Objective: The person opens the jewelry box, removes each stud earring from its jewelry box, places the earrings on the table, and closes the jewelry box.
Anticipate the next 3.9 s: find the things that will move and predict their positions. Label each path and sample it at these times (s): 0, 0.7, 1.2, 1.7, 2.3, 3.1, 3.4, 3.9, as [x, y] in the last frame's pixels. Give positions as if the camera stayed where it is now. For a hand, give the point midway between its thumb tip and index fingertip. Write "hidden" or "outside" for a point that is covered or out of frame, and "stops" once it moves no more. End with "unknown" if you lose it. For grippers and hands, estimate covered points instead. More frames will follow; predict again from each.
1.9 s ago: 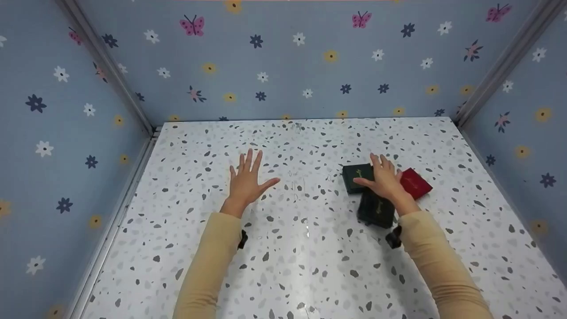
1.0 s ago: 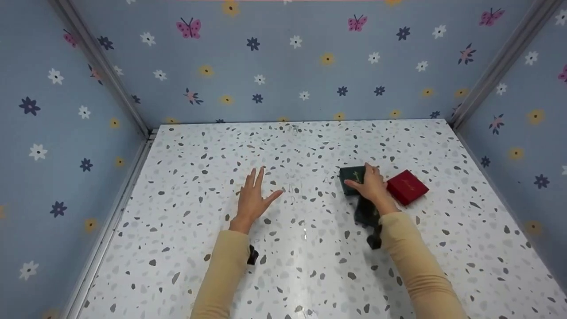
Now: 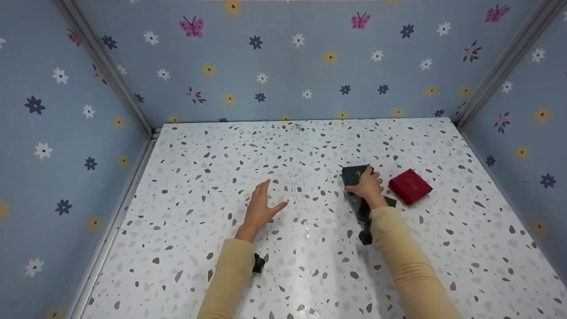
dark green jewelry box lid: [356, 175] [352, 174] [348, 174] [340, 181] [331, 193] [319, 205] [316, 209] [313, 216]
dark green jewelry box base: [356, 181] [352, 179] [348, 179] [340, 187] [331, 199] [319, 211] [316, 214] [313, 220]
left hand: [271, 186] [275, 193] [279, 196] [284, 197] [288, 199] [293, 204] [295, 206] [296, 212]
right hand: [352, 173] [348, 171] [342, 172] [334, 178] [324, 191] [312, 204] [309, 209] [307, 215]

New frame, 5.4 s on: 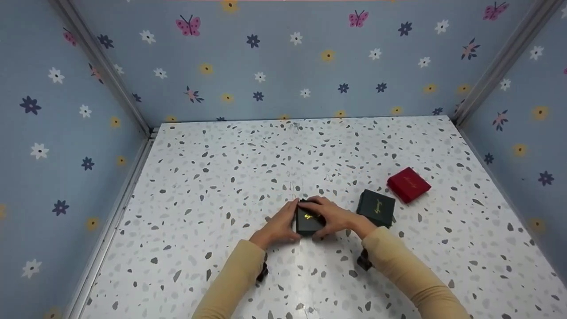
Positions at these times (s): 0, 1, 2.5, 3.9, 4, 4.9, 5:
dark green jewelry box lid: [310, 217] [310, 217] hidden [313, 212] [315, 211] [334, 221] [336, 223]

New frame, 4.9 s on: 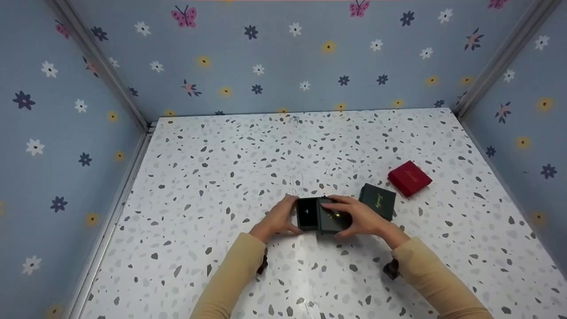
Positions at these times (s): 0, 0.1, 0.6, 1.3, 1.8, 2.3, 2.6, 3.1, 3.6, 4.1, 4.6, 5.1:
dark green jewelry box lid: [334, 215] [336, 218] [345, 230] [351, 239] stops
right hand: [323, 216] [326, 218] [335, 231] [340, 240] [341, 243] [341, 243] [340, 242] [337, 231] [330, 218] [322, 212] [313, 207] [311, 205]

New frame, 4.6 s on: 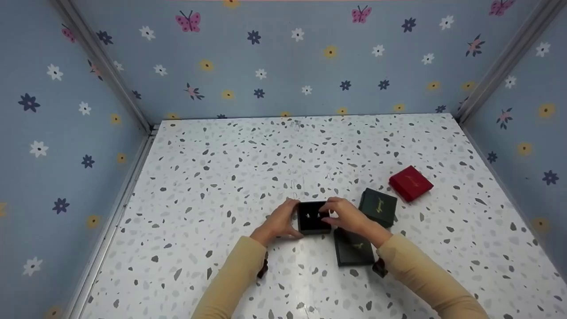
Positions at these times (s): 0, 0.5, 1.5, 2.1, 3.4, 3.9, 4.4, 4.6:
small silver stud earring: [319, 215] [318, 215] [318, 215] [318, 214] [322, 192] [323, 189] [327, 187] [328, 187]
right hand: [314, 211] [312, 209] [312, 211] [312, 209] [315, 186] [317, 181] [320, 180] [321, 180]

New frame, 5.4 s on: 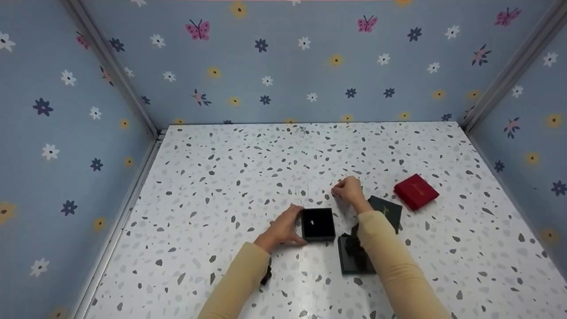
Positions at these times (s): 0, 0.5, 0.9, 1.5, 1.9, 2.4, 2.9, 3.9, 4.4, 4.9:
right hand: [327, 186] [328, 186] [328, 184] [331, 186] [327, 191] [320, 199] [311, 210] [305, 217] stops

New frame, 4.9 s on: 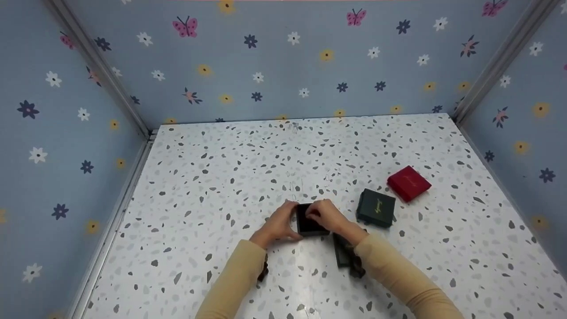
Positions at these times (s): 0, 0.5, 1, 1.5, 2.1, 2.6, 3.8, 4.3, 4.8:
small silver stud earring: [307, 215] [307, 213] [310, 208] [315, 198] [325, 190] [329, 193] [332, 195] hidden hidden
right hand: [300, 211] [301, 208] [304, 202] [310, 192] [319, 185] [324, 187] [326, 188] [329, 191] [331, 205]

